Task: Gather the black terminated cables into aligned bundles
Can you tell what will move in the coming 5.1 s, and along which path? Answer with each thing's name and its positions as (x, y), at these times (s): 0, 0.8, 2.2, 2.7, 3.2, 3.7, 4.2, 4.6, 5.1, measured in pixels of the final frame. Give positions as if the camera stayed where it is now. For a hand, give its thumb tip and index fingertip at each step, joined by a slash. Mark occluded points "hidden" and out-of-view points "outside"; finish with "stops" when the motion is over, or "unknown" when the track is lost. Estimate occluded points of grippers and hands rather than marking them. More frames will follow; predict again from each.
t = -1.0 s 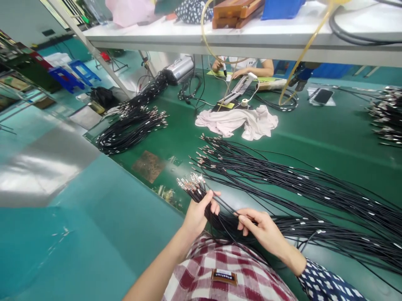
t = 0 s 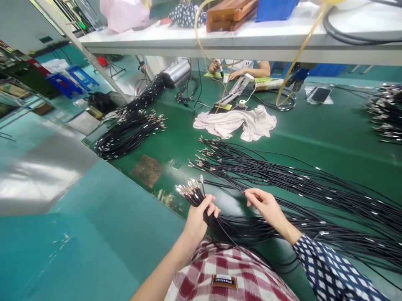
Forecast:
single black terminated cable: hidden hidden (263, 210) (260, 228) hidden hidden hidden hidden hidden
pair of black terminated cables: hidden hidden hidden hidden hidden hidden (265, 201) (244, 202) (253, 210)
left hand: (210, 197)/(213, 201) (208, 199)/(213, 205) (209, 198)/(211, 193) (211, 199)/(216, 199) (205, 197)/(211, 202) (187, 199)/(210, 201) (180, 204)/(209, 197) (183, 206)/(211, 199) (194, 213)/(213, 197)
right hand: (247, 195)/(243, 195) (249, 237)/(245, 238) (249, 205)/(245, 203) (239, 218)/(235, 222) (238, 196)/(237, 200) (239, 196)/(237, 195) (255, 193)/(253, 198) (227, 187)/(224, 191) (237, 196)/(234, 197)

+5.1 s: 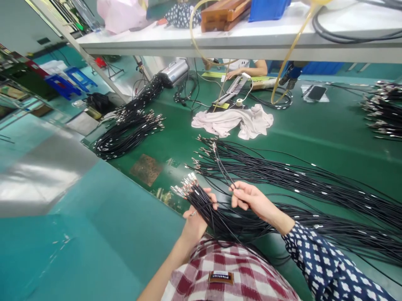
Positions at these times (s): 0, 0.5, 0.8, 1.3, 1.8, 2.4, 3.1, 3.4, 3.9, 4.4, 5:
pair of black terminated cables: (248, 205) (245, 215) hidden hidden hidden hidden hidden hidden hidden hidden hidden
single black terminated cable: hidden hidden hidden hidden hidden (241, 206) (250, 226) hidden hidden hidden hidden
left hand: (190, 208)/(209, 193) (209, 199)/(210, 192) (210, 193)/(214, 193) (211, 193)/(215, 190) (209, 196)/(213, 197) (208, 199)/(206, 207) (214, 199)/(215, 199) (208, 197)/(212, 202) (209, 196)/(211, 196) (209, 197)/(211, 200) (208, 198)/(209, 203)
right hand: (233, 192)/(230, 192) (229, 204)/(226, 204) (234, 219)/(229, 214) (237, 221)/(230, 213) (239, 230)/(234, 230) (224, 192)/(223, 193) (234, 220)/(232, 220) (243, 215)/(237, 213) (237, 197)/(239, 197) (244, 186)/(245, 186) (221, 187)/(222, 191)

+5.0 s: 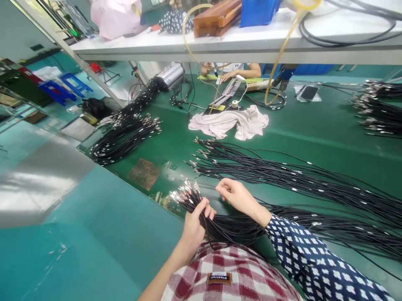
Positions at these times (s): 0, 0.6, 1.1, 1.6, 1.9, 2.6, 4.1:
single black terminated cable: hidden hidden hidden (251, 208) (237, 210) hidden hidden
right hand: (219, 188)/(220, 192) (237, 218)/(237, 224) (233, 193)/(236, 191) (232, 193)/(232, 200) (215, 193)/(216, 194) (222, 192)/(219, 194) (230, 196)/(232, 198)

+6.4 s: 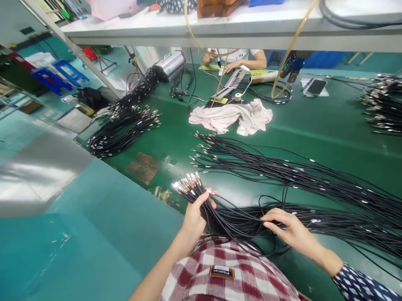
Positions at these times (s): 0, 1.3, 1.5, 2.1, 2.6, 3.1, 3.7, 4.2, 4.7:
single black terminated cable: hidden hidden hidden hidden hidden (255, 180) (255, 197) hidden hidden
right hand: (264, 223)/(260, 221) (237, 178)/(236, 177) (238, 177)/(238, 178) (225, 216)/(227, 216) (235, 172)/(234, 170) (237, 175)/(236, 175) (243, 183)/(239, 190) (233, 208)/(229, 215) (235, 219)/(242, 228)

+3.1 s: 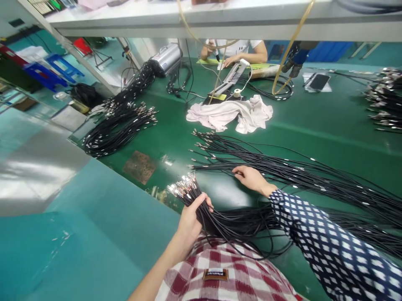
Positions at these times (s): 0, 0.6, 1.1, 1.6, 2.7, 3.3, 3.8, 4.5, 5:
single black terminated cable: (254, 181) (254, 200) hidden hidden hidden hidden hidden hidden hidden
left hand: (205, 196)/(206, 199) (204, 197)/(209, 197) (206, 196)/(208, 199) (209, 198)/(212, 196) (205, 194)/(208, 190) (204, 198)/(207, 198) (205, 195)/(208, 186) (206, 197)/(211, 196) (205, 196)/(208, 188)
right hand: (236, 176)/(234, 175) (242, 186)/(238, 192) (231, 211)/(227, 219) (233, 223)/(240, 232) (252, 227)/(245, 223) (240, 175)/(241, 175) (237, 203)/(235, 204) (232, 169)/(232, 170) (247, 194)/(240, 192)

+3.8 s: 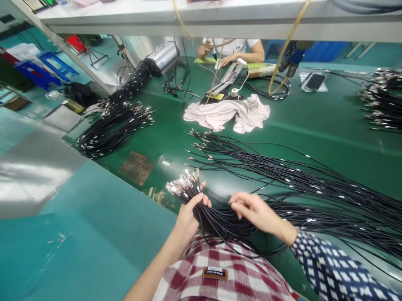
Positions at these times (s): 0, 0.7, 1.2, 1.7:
bundle of black terminated cables: (236, 226) (234, 223) (236, 227) (249, 247)
left hand: (202, 196)/(205, 187) (204, 198)/(208, 196) (202, 197)/(206, 189) (214, 212)/(216, 202)
right hand: (234, 204)/(232, 205) (230, 169)/(230, 170) (244, 194)/(238, 192) (253, 241)/(238, 232)

